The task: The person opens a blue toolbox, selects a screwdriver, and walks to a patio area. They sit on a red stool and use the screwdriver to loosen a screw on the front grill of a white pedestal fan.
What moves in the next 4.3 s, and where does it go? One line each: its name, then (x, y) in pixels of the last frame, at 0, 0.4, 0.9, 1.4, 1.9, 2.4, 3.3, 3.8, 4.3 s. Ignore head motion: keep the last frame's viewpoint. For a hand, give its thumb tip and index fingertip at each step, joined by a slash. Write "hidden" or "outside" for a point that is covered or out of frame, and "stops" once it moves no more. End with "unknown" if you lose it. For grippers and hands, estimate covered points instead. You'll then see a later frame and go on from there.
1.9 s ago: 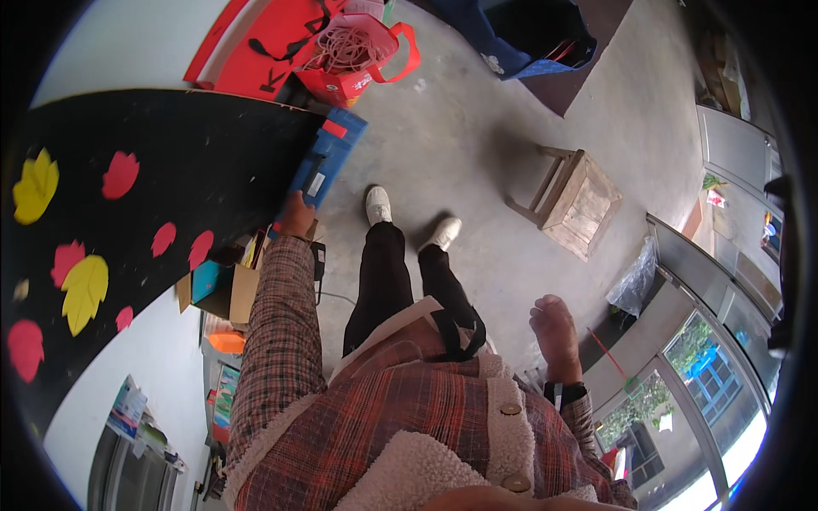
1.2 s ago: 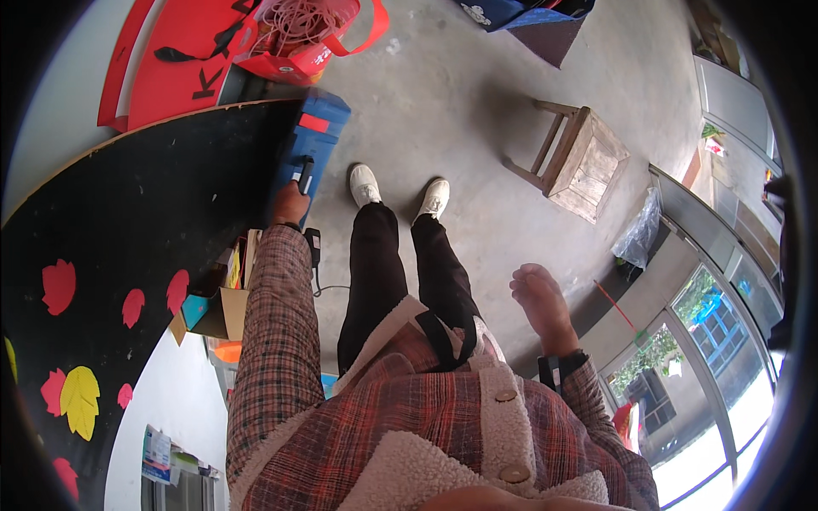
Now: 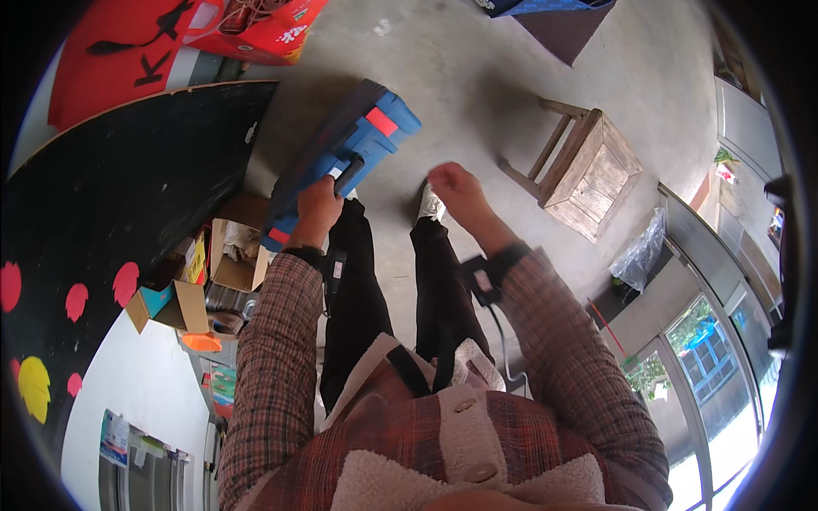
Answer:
blue plastic toolbox: (343, 156) (331, 154) (344, 147) (386, 135) (393, 155) (386, 171) (371, 183) (377, 186) (381, 189)
left hand: (338, 194)/(330, 186) (342, 185)/(335, 178) (360, 182)/(355, 173) (402, 182)/(400, 172) (392, 213)/(391, 201) (384, 227)/(385, 216) (377, 219)/(378, 217) (347, 229)/(343, 225) (325, 215)/(329, 212)
right hand: (430, 184)/(430, 170) (411, 149)/(398, 119) (434, 150)/(431, 124) (471, 171)/(479, 145) (456, 189)/(460, 190) (450, 202)/(446, 206) (429, 218)/(430, 208) (413, 243)/(412, 236) (381, 280)/(376, 272)

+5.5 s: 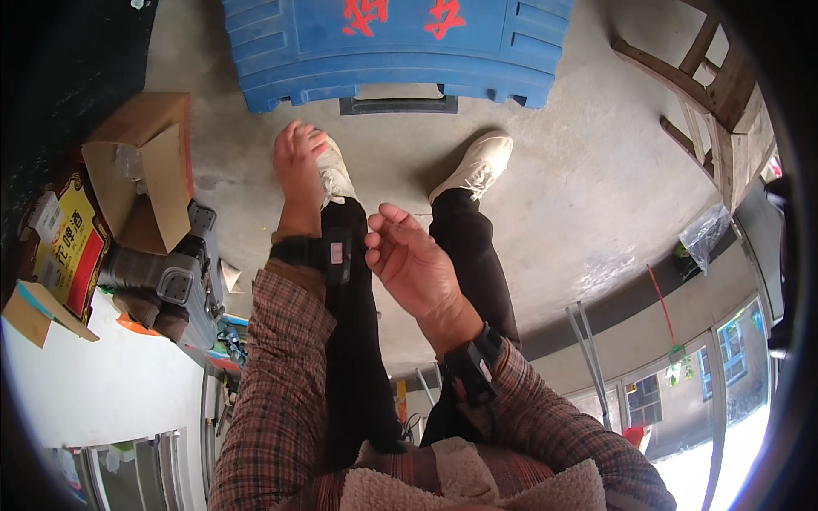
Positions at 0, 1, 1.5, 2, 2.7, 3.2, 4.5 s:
blue plastic toolbox: (399, 41) (399, 23) (424, 10) outside (435, 6) (444, 3) (479, 16)
left hand: (303, 136)/(304, 130) (380, 113)/(377, 95) (365, 114)/(364, 97) (351, 105)/(345, 90) (361, 102)/(354, 87) (357, 95)/(351, 75) (347, 101)/(347, 89)
right hand: (396, 225)/(385, 212) (433, 204)/(428, 190) (460, 197)/(457, 183) (488, 202)/(488, 186) (477, 205)/(478, 190) (459, 166)/(460, 149) (487, 65)/(480, 54)

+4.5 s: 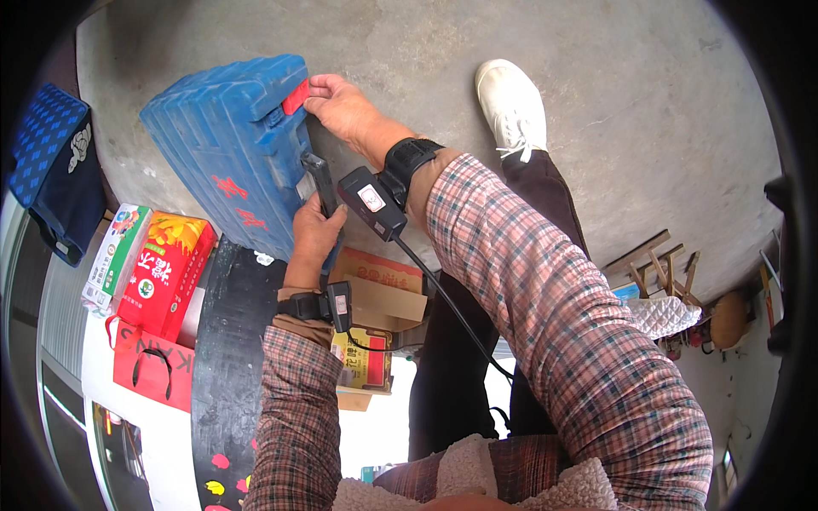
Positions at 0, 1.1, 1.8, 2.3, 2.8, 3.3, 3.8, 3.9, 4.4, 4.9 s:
blue plastic toolbox: (243, 153) (250, 153) (248, 141) (252, 137) (254, 142) (251, 149) (251, 154) (252, 152) (248, 163) (224, 187)
left hand: (345, 205)/(342, 196) (352, 191)/(347, 179) (336, 169)/(321, 146) (317, 134)/(322, 106) (298, 181)/(292, 150) (317, 156)/(320, 136) (347, 237)/(349, 221) (347, 243)/(349, 227) (300, 326)/(300, 314) (223, 339)/(199, 333)
right hand: (298, 99)/(306, 79) (330, 133)/(321, 134) (336, 138)/(331, 142) (340, 141)/(347, 124) (341, 136)/(351, 126) (341, 137)/(351, 123) (341, 134)/(354, 123) (341, 135)/(353, 122) (357, 141)/(365, 120) (317, 299)/(308, 290)

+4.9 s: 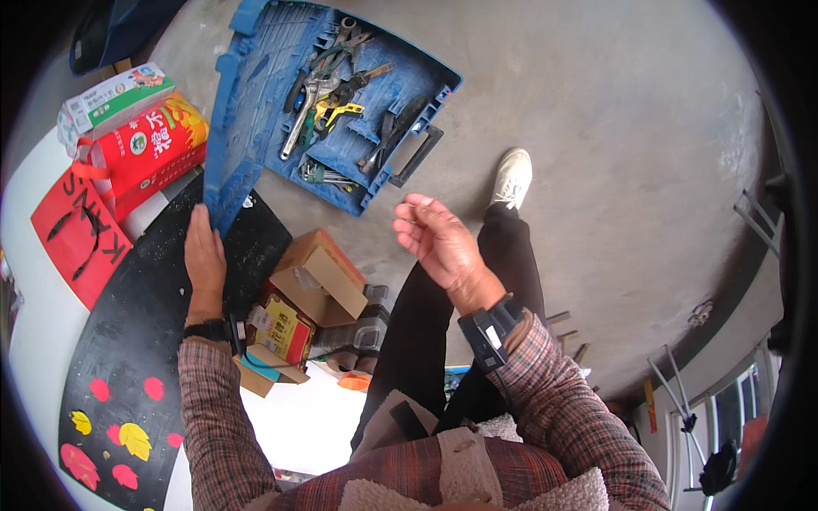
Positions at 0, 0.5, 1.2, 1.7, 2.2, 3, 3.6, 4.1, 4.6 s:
blue plastic toolbox: (320, 109) (295, 106) (317, 109) stops
pair of adjustable wrenches, silver and green-handled: (304, 115) (304, 115) (304, 115) (304, 115) (304, 115) (304, 115) (320, 107) (319, 114) (334, 117)
dark green-handled pliers: (336, 54) (336, 54) (336, 54) (336, 54) (349, 46) (398, 83) (393, 90) stops
left hand: (212, 230)/(202, 204) (173, 179)/(151, 162) (175, 125)/(153, 118) (179, 112)/(157, 110) (344, 70)/(342, 69) (387, 101)/(381, 94) (321, 133)/(303, 119) (316, 135)/(307, 128) (336, 144)/(327, 142)
right hand: (419, 203)/(407, 198) (338, 201)/(330, 199) (325, 195)/(317, 195) (329, 178)/(321, 178) (347, 151)/(338, 150) (380, 138)/(367, 137) (372, 152)/(360, 151) (369, 157)/(358, 156) (367, 157)/(356, 157)

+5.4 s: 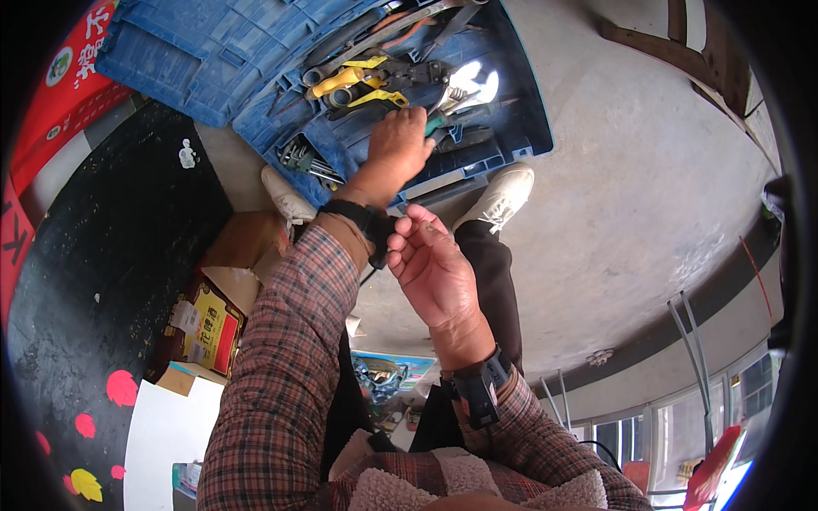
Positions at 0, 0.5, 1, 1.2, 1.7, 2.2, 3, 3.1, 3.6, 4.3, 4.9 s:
slim dark-handled screwdriver: hidden hidden hidden hidden hidden hidden hidden hidden hidden (381, 136) (399, 98)
left hand: (430, 141)/(417, 119) (360, 112)/(347, 75) (353, 110)/(345, 84) (350, 108)/(340, 82) (344, 94)/(340, 80) (376, 119)/(374, 115) (396, 111)/(396, 110) (391, 112)/(387, 110) (387, 102)/(376, 119) (383, 139)/(379, 145) (378, 113)/(375, 104)

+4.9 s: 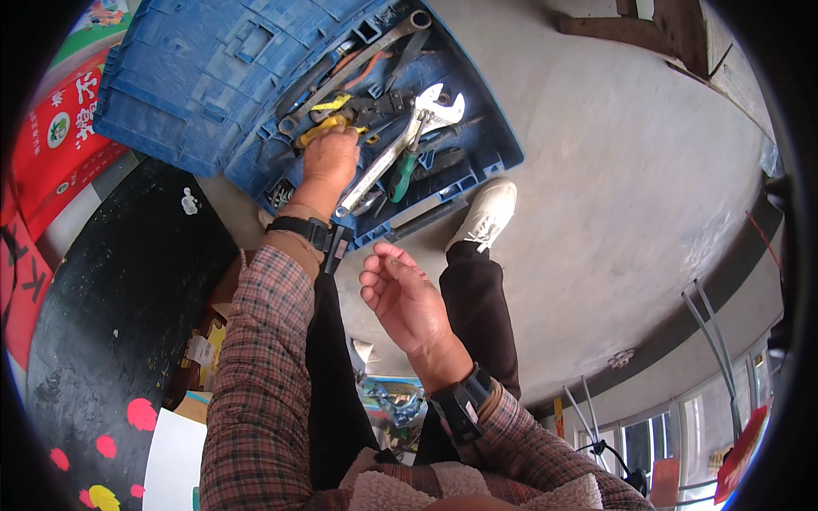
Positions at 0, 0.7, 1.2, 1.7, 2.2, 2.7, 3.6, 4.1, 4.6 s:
blue and black-handled cutting pliers: (316, 75) (321, 74) (328, 85) (362, 95) (362, 102) stops
left hand: (354, 149)/(350, 141) (304, 103)/(298, 96) (331, 125)/(320, 108) (364, 155)/(361, 145) (317, 238)/(313, 230) (310, 239)/(307, 233) (299, 210)/(305, 192) (300, 204)/(307, 192) (360, 198)/(353, 179)
right hand: (392, 256)/(378, 248) (395, 257)/(380, 250) (394, 256)/(380, 248) (394, 258)/(378, 249) (335, 295)/(315, 293) (322, 305)/(311, 313) (303, 354)/(314, 370) (302, 340)/(308, 359) (305, 328)/(310, 351)

